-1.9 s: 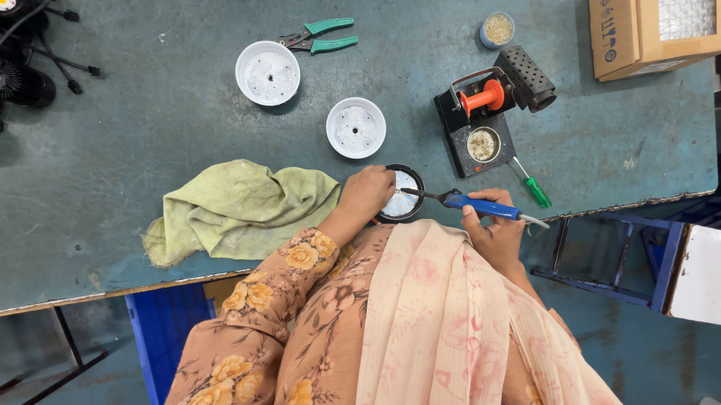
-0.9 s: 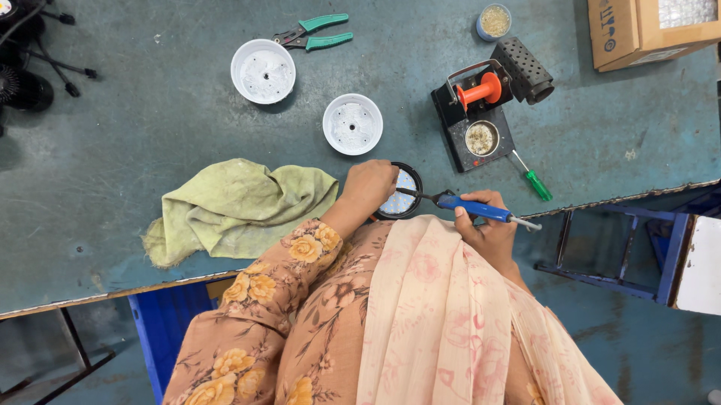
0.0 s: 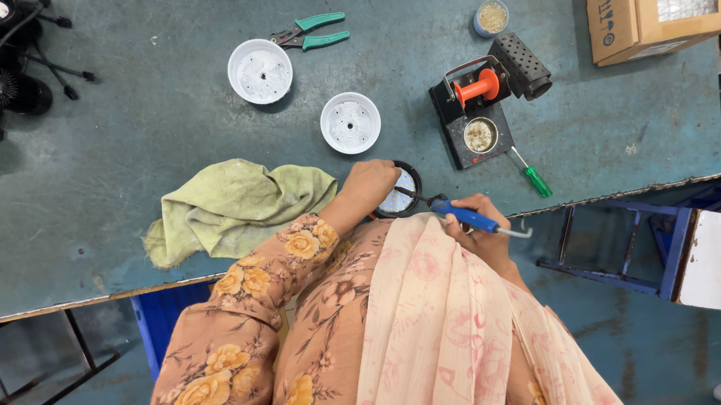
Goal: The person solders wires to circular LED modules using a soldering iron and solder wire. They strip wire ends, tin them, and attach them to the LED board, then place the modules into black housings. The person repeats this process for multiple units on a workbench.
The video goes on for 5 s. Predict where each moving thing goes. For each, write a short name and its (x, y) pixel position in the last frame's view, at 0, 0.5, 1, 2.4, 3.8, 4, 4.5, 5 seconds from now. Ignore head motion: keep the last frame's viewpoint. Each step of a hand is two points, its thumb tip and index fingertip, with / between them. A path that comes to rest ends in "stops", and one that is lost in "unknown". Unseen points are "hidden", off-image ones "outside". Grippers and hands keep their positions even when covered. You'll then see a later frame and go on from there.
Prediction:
blue soldering iron: (453, 210) (458, 213) (457, 212) (450, 214) (528, 210) (541, 215) (486, 155) (491, 172)
round black housing with white LED board: (395, 190) (395, 189) (396, 189) (396, 190) (393, 185) (385, 181) (440, 205) (451, 221)
left hand: (387, 178)/(391, 177) (388, 176)/(390, 177) (389, 177)/(390, 178) (388, 179)/(393, 176) (382, 162)/(391, 150) (362, 172)/(359, 157) (405, 201)/(404, 188) (427, 227)/(443, 196)
right hand: (447, 212)/(458, 204) (455, 216)/(466, 207) (455, 214)/(465, 208) (445, 216)/(456, 208) (538, 212)/(545, 208) (553, 216)/(558, 211) (502, 170)/(497, 150) (516, 180)/(500, 162)

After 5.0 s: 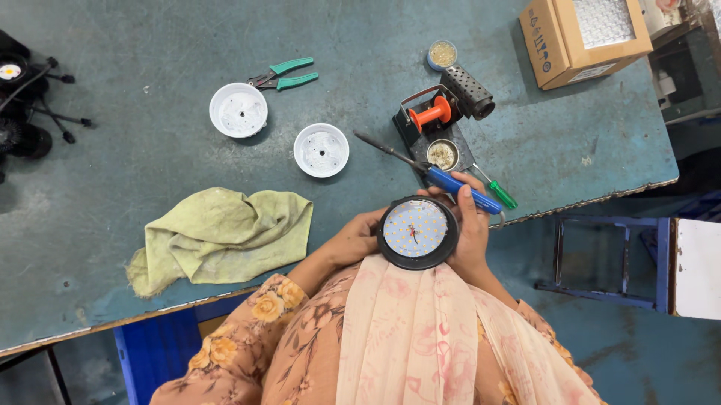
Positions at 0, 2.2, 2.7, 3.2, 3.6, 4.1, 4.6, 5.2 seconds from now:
blue soldering iron: (446, 182) hidden hidden hidden (486, 196) (474, 206) (479, 205) (486, 207)
round black housing with white LED board: (417, 232) (329, 203) (373, 181) (376, 198) (357, 210) (361, 212) stops
left hand: (396, 240)/(410, 210) (313, 203)/(323, 204) (366, 181)/(365, 178) (371, 198)/(355, 177) (340, 211)/(333, 200) (356, 207)/(352, 205) (359, 212)/(354, 204) (361, 212)/(357, 205)

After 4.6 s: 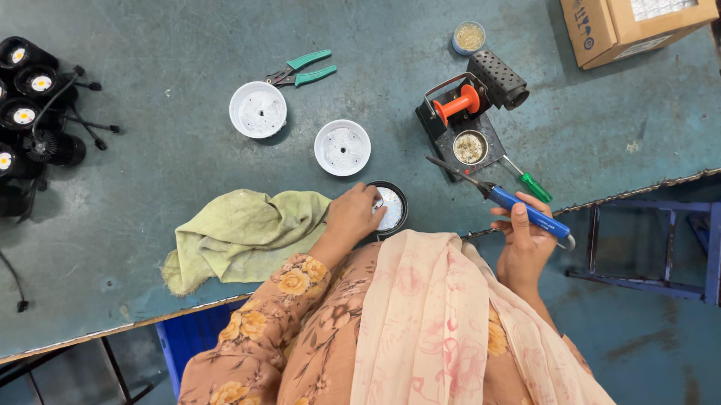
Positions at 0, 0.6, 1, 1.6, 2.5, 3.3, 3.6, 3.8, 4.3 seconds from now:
blue soldering iron: (510, 202) (518, 204) (517, 203) (519, 210) (507, 204) (480, 219) (475, 225) (472, 227) (464, 226)
round black housing with white LED board: (384, 208) (386, 209) (384, 211) (399, 189) (397, 197) stops
left hand: (382, 209)/(376, 201) (384, 209)/(380, 202) (379, 211)/(381, 204) (395, 188)/(391, 184) (391, 199)/(391, 193) (385, 200)/(389, 195) stops
right hand: (518, 205)/(520, 196) (526, 208)/(528, 197) (527, 207)/(528, 196) (528, 213)/(530, 203) (513, 206)/(517, 197) (484, 221)/(488, 212) (476, 226)/(481, 217) (472, 229)/(477, 220) (464, 230)/(471, 220)

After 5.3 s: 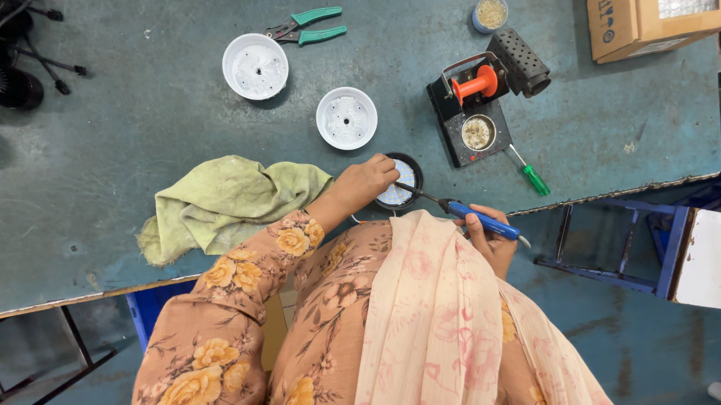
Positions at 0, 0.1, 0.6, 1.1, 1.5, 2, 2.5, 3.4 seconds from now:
blue soldering iron: (467, 214) (467, 213) (461, 216) (465, 221) (461, 218) (458, 217) (461, 216) (449, 226)
right hand: (467, 216)/(472, 207) (468, 215)/(473, 207) (459, 220)/(467, 211) (462, 224)/(472, 215) (460, 222)/(468, 213) (456, 222)/(465, 213) (461, 221)/(467, 211) (443, 230)/(456, 220)

